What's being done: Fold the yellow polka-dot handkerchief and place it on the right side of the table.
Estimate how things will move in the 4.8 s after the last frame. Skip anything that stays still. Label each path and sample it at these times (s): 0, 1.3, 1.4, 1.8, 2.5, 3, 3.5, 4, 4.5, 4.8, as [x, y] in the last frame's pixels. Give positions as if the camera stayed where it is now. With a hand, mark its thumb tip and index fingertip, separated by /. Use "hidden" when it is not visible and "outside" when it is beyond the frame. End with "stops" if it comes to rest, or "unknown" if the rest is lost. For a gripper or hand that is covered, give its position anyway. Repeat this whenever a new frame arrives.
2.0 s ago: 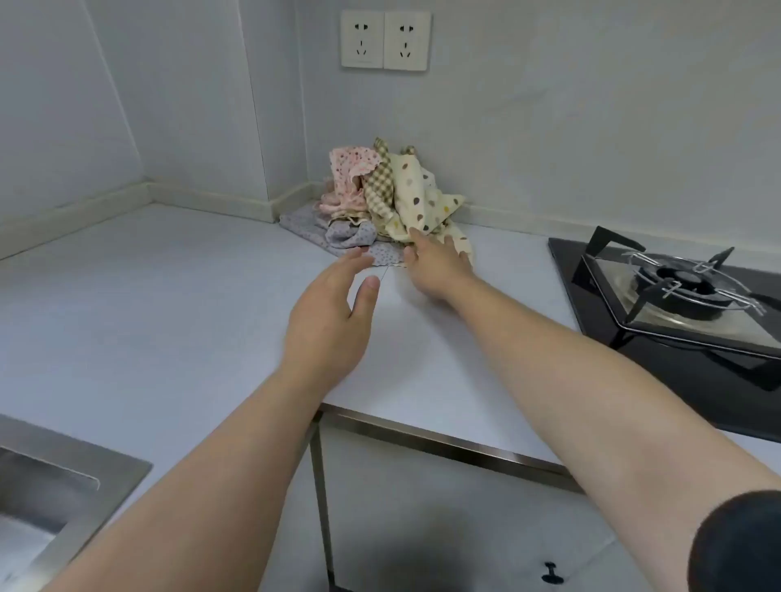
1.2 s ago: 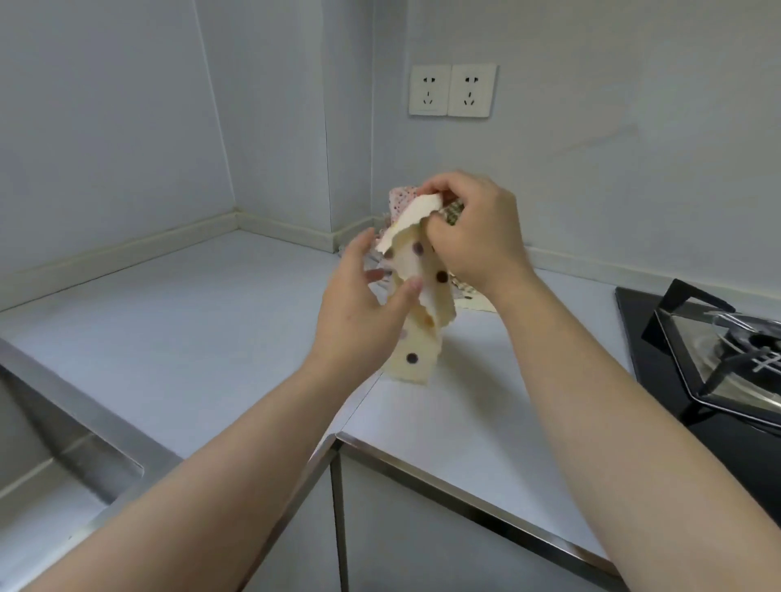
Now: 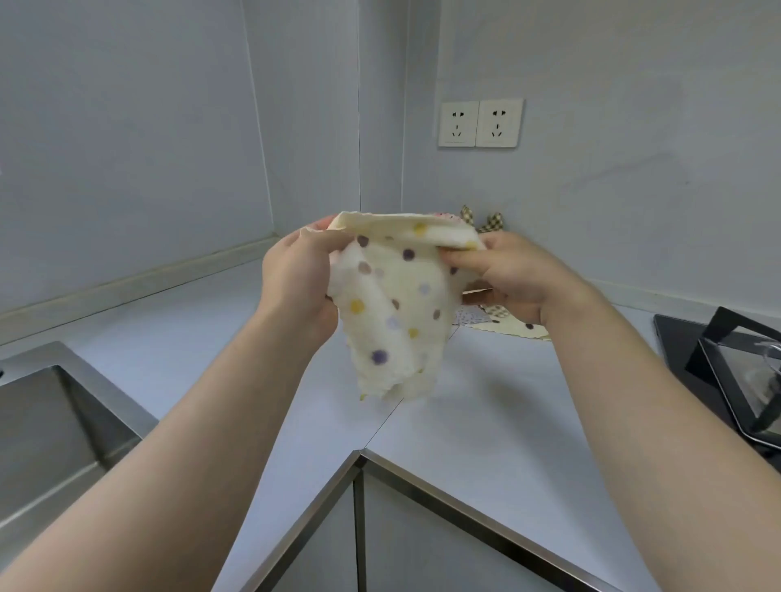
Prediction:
yellow polka-dot handkerchief: [393, 303] [417, 292] [406, 290] [418, 306] [394, 326] [395, 361] [393, 370] [392, 370] stops
left hand: [351, 248]/[355, 226] [331, 249]/[337, 250] [336, 241]/[347, 244] [323, 205]/[336, 215] [346, 259]/[350, 266] [347, 324]/[353, 323] [328, 388]/[332, 385] [320, 393]/[331, 393] [334, 388]/[342, 382] [339, 384]/[342, 384]
right hand: [437, 254]/[437, 259] [463, 244]/[459, 250] [462, 231]/[458, 245] [476, 208]/[489, 229] [465, 273]/[459, 271] [457, 336]/[457, 335] [442, 386]/[451, 384] [461, 379]/[448, 378] [438, 384]/[429, 376] [438, 368]/[436, 370]

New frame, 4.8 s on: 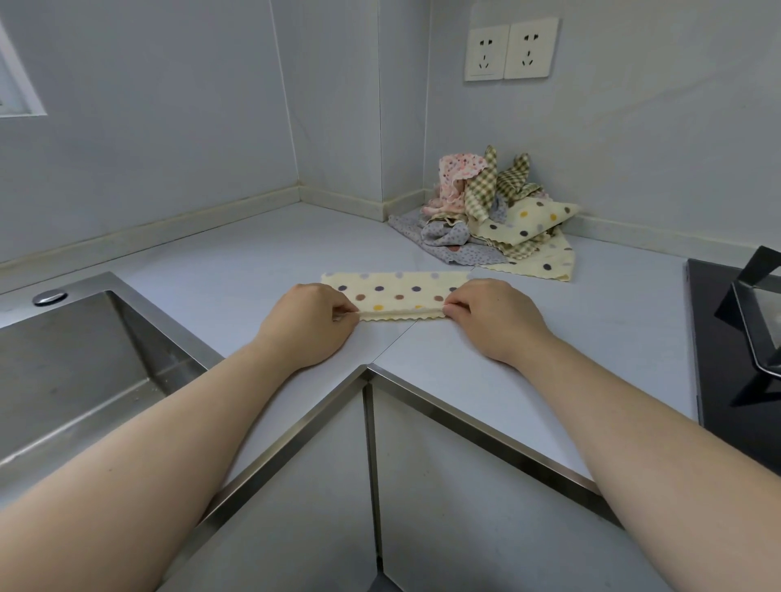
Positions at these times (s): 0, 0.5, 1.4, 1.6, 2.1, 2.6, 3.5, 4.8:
yellow polka-dot handkerchief: [397, 295] [395, 290] [395, 282] [396, 284] [397, 284] [398, 283] [406, 277] [417, 309]
left hand: [352, 310]/[355, 311] [348, 297]/[351, 297] [319, 248]/[323, 230] [323, 247]/[327, 235] [316, 246]/[326, 238] [312, 238]/[314, 235] [312, 240]/[314, 232] [365, 337]/[366, 324]
right hand: [447, 299]/[447, 303] [449, 274]/[446, 282] [479, 261]/[477, 263] [474, 263]/[477, 266] [485, 250]/[483, 249] [487, 250]/[485, 248] [508, 242]/[503, 240] [495, 320]/[484, 323]

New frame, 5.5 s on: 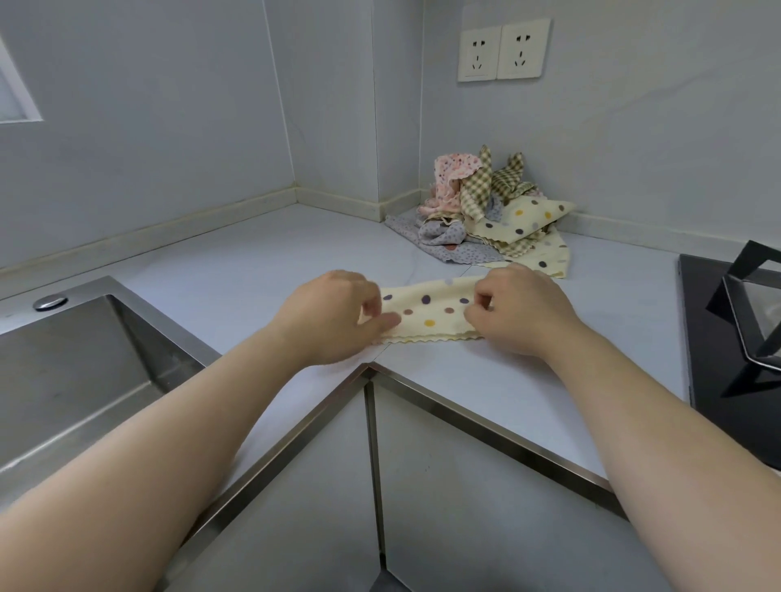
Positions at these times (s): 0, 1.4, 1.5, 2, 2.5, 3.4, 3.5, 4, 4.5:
left hand: [397, 315]/[376, 316] [460, 299]/[450, 282] [482, 297]/[471, 279] [507, 311]/[492, 284] [406, 305]/[390, 284] [428, 309]/[406, 283] [430, 312]/[407, 285] [447, 311]/[433, 275] [473, 360]/[464, 293]
right hand: [471, 305]/[485, 318] [516, 290]/[499, 266] [523, 294]/[507, 266] [534, 295]/[520, 269] [437, 308]/[441, 284] [475, 295]/[493, 293] [473, 302]/[485, 296] [484, 285]/[478, 259] [483, 286]/[469, 271]

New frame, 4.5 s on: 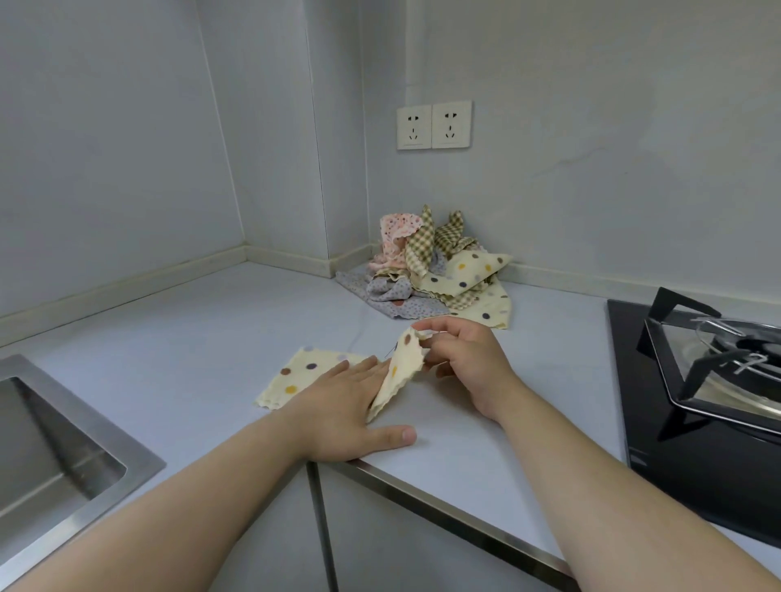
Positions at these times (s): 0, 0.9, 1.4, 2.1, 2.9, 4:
yellow polka-dot handkerchief: [366, 373] [378, 378] [403, 397] [393, 415] [361, 393] [362, 408]
left hand: [416, 428]/[407, 354] [398, 434]/[396, 411] [393, 396]/[399, 410] [412, 340]/[394, 369] [338, 340]/[340, 351] [359, 373]/[353, 361]
right hand: [424, 347]/[410, 332] [419, 347]/[418, 350] [419, 353]/[415, 349] [397, 348]/[401, 349] [393, 347]/[394, 361] [383, 369]/[392, 368]

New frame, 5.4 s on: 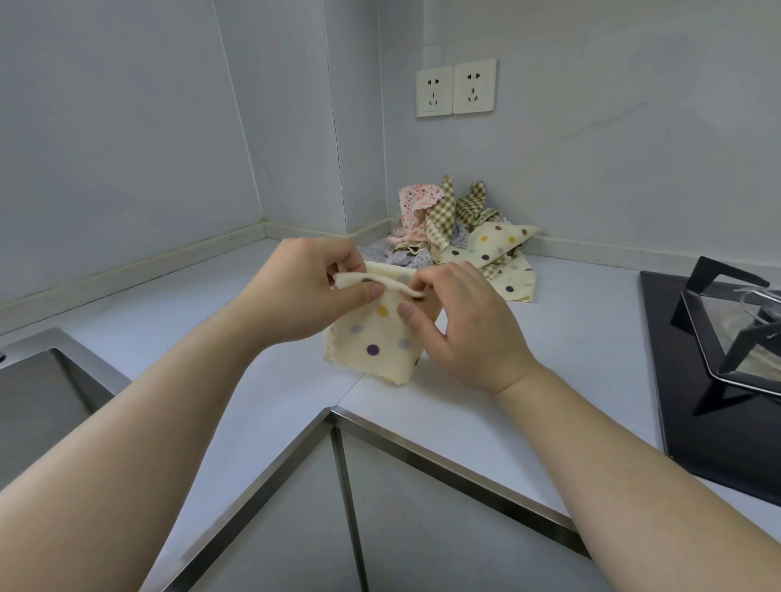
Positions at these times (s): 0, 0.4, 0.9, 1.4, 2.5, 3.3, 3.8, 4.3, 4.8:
yellow polka-dot handkerchief: [378, 326] [374, 328] [365, 323] [357, 326] [412, 327] [414, 340] [402, 327] [414, 338] [407, 330]
left hand: [377, 286]/[359, 287] [374, 284]/[362, 275] [362, 269]/[355, 265] [347, 271]/[352, 257] [368, 301]/[378, 307] [395, 335]/[405, 335] [377, 318]/[388, 322] [375, 352]/[401, 331] [357, 346]/[383, 321]
right hand: [409, 298]/[418, 288] [408, 299]/[428, 305] [397, 309]/[415, 300] [384, 318]/[399, 328] [438, 260]/[436, 281] [442, 306]/[443, 303] [425, 334]/[424, 297] [420, 296]/[427, 313] [458, 326]/[439, 299]

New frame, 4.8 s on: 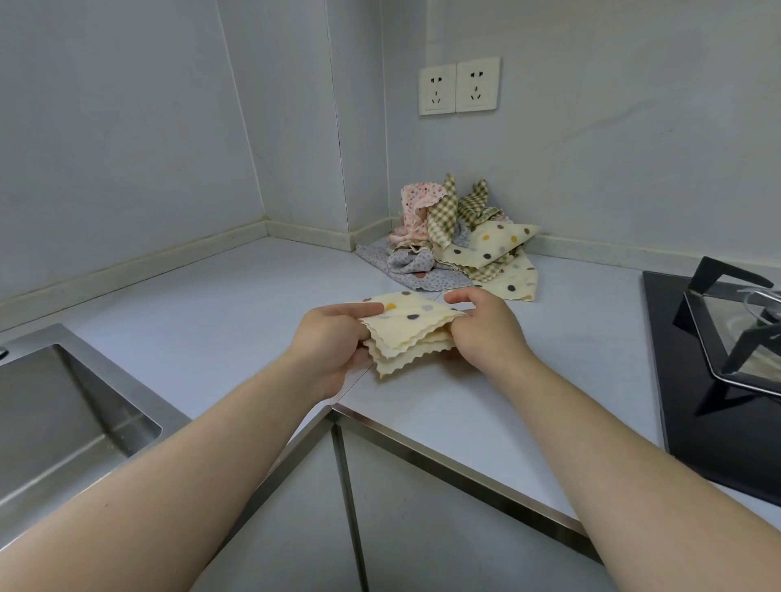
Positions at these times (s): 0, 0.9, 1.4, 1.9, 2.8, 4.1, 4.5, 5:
left hand: [359, 344]/[385, 319] [381, 289]/[394, 299] [359, 282]/[369, 311] [371, 284]/[367, 324] unknown
right hand: [459, 325]/[440, 298] [447, 263]/[437, 286] [441, 267]/[438, 318] [448, 279]/[440, 299] unknown

